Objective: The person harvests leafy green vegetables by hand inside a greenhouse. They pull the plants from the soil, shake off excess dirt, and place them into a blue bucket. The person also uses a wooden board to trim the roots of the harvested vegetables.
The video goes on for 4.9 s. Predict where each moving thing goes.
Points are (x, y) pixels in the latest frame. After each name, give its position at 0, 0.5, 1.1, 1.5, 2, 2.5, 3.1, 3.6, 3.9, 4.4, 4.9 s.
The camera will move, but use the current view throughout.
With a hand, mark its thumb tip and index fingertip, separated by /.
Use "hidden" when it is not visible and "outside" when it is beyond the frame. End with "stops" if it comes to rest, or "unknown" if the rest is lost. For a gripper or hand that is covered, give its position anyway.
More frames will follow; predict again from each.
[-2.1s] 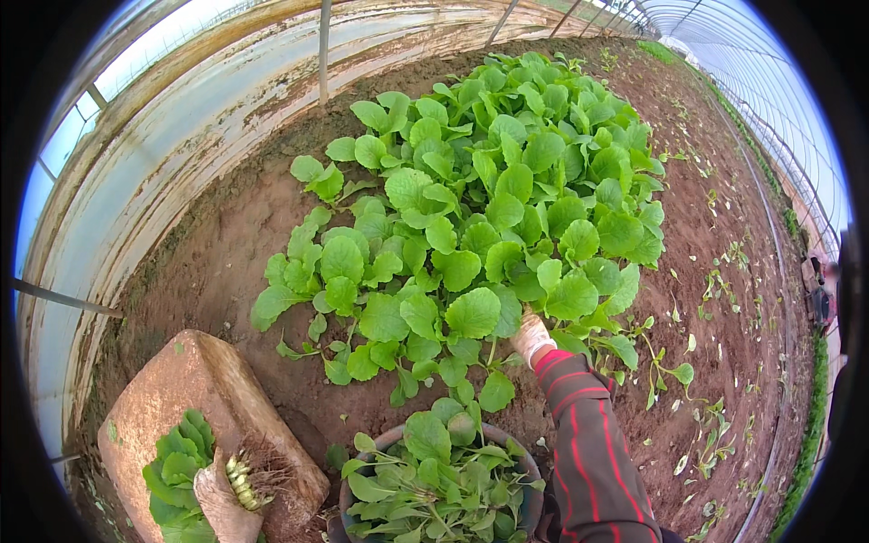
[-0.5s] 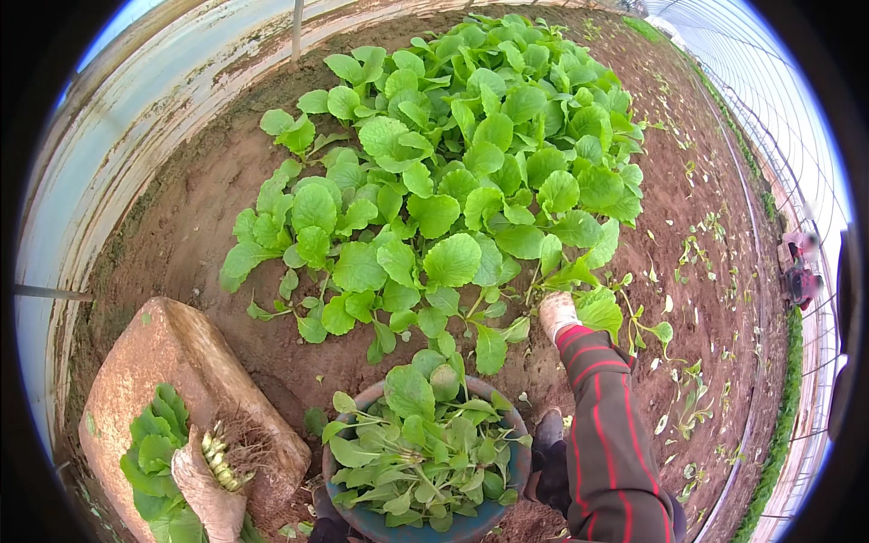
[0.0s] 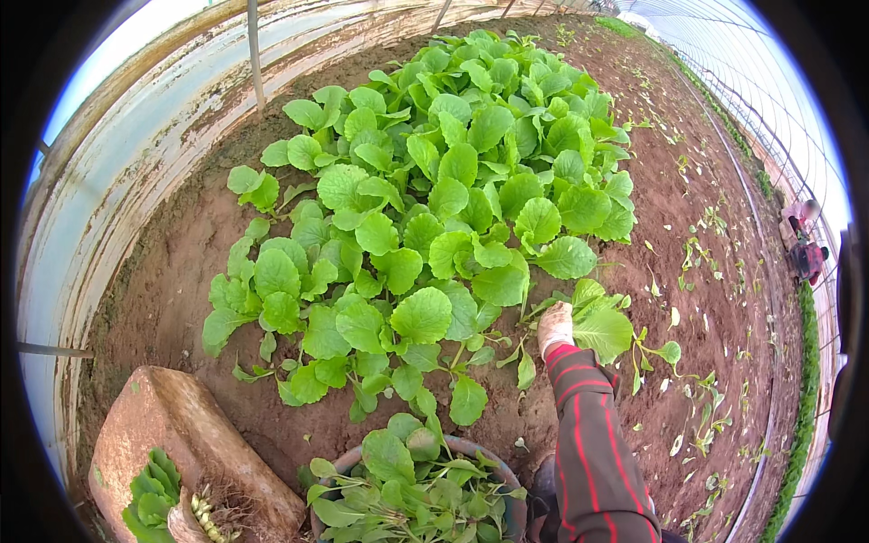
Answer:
large bunch of leafy greens with roots: (170, 508) (174, 512) (187, 515) (186, 517) (183, 524) (189, 523) (189, 517) (185, 519) (186, 525) (180, 528) (178, 520)
handful of leafy greens with pale stems: (593, 323) (543, 375) (444, 416) (333, 388) (173, 486) (188, 496) (191, 492) (197, 478) (229, 403) (142, 482) (144, 484)
left hand: (231, 532)/(182, 491) (242, 532)/(184, 493) (236, 513)/(188, 477) (238, 513)/(188, 474) (237, 516)/(180, 481) (238, 514)/(200, 474) (239, 512)/(203, 472) (236, 514)/(192, 475) (239, 521)/(189, 486) (238, 528)/(186, 488) (245, 523)/(190, 469)
right hand: (547, 320)/(551, 308) (530, 343)/(535, 343) (460, 392)/(464, 386) (344, 326)/(348, 304) (226, 464)/(212, 434) (244, 456)/(228, 438) (355, 474)/(351, 430) (294, 461)/(270, 442) (273, 426)/(269, 430) (227, 471)/(218, 465) (227, 467)/(210, 452)

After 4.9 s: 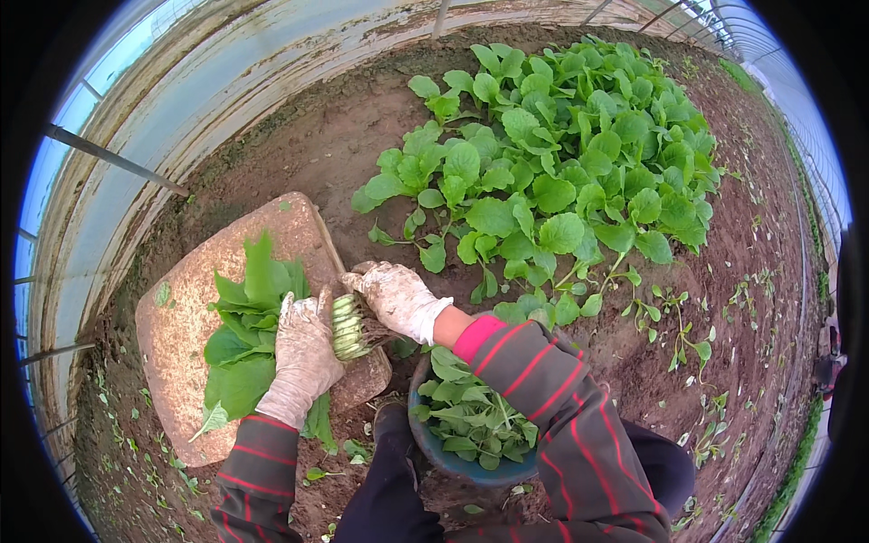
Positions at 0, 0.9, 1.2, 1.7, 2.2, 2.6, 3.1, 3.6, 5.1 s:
green plant with long leaves: hidden (553, 246) (553, 246) (534, 236) (557, 301) (597, 306) (560, 269) (352, 210) (283, 262)
left hand: (356, 355)/(325, 288) (343, 363)/(317, 299) (344, 356)/(322, 295) (344, 360)/(317, 299) (347, 361)/(320, 301) (350, 353)/(322, 298) (351, 352)/(322, 303) (350, 361)/(330, 313) (346, 358)/(328, 302)
right hand: (372, 293)/(356, 277) (528, 301)/(530, 297) (531, 282)/(531, 281) (515, 247)/(512, 245) (542, 280)/(542, 275) (576, 284)/(577, 279) (538, 232)/(538, 230) (403, 204)/(392, 198) (500, 381)/(490, 370)

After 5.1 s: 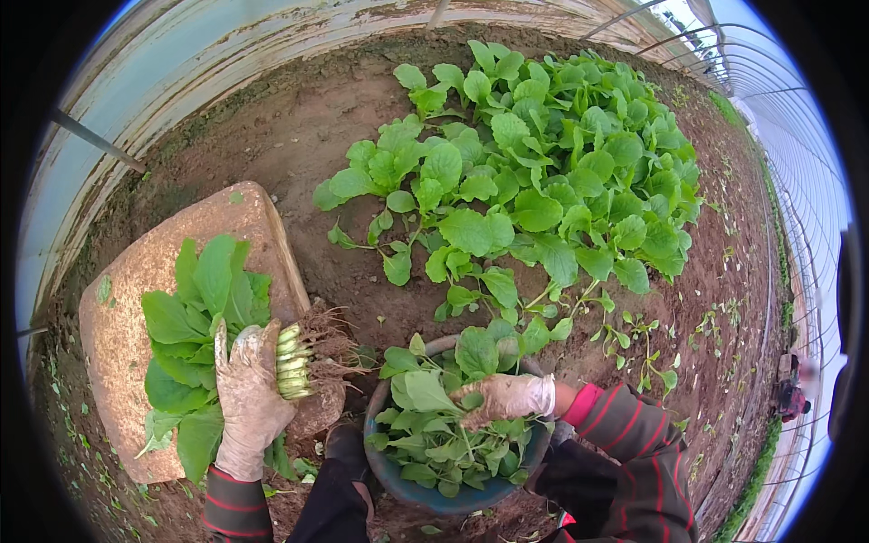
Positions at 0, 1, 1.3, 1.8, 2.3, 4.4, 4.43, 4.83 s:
green plant with a broad leaf: (557, 265) (557, 265) (557, 265) (559, 270) (555, 269) (212, 286) stops
right hand: (463, 413)/(452, 399) (538, 293)/(534, 290) (529, 311)/(532, 309) (557, 335)/(554, 332) (582, 308)/(584, 309) (469, 285)/(471, 284) (473, 287)/(474, 287) (422, 256)/(414, 244)

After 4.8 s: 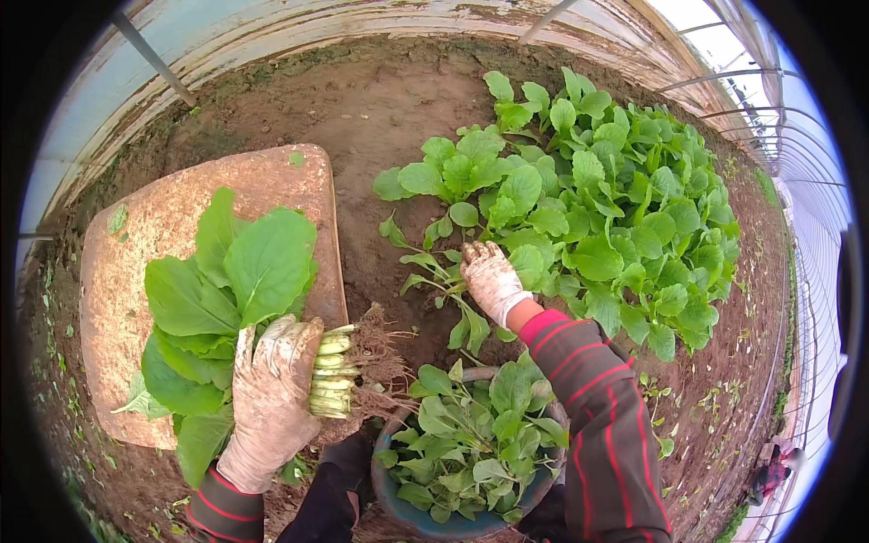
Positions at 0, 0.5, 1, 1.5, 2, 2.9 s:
green plant with a broad leaf: (269, 271) (271, 258) (261, 264) (247, 285) (260, 287) (244, 288)
handful of small thin-stemmed greens: (523, 262) (511, 230) (518, 273) (530, 362) (532, 334) (412, 301)
left hand: (324, 395)/(318, 326) (328, 408)/(317, 333) (328, 406)/(318, 332) (338, 389)/(324, 321) (332, 378)/(325, 308) (329, 383)/(335, 293)
right hand: (475, 275)/(469, 261) (489, 250)/(493, 234) (496, 268)/(496, 271) (549, 332)/(543, 306) (541, 321)/(533, 313) (381, 296)/(375, 276)

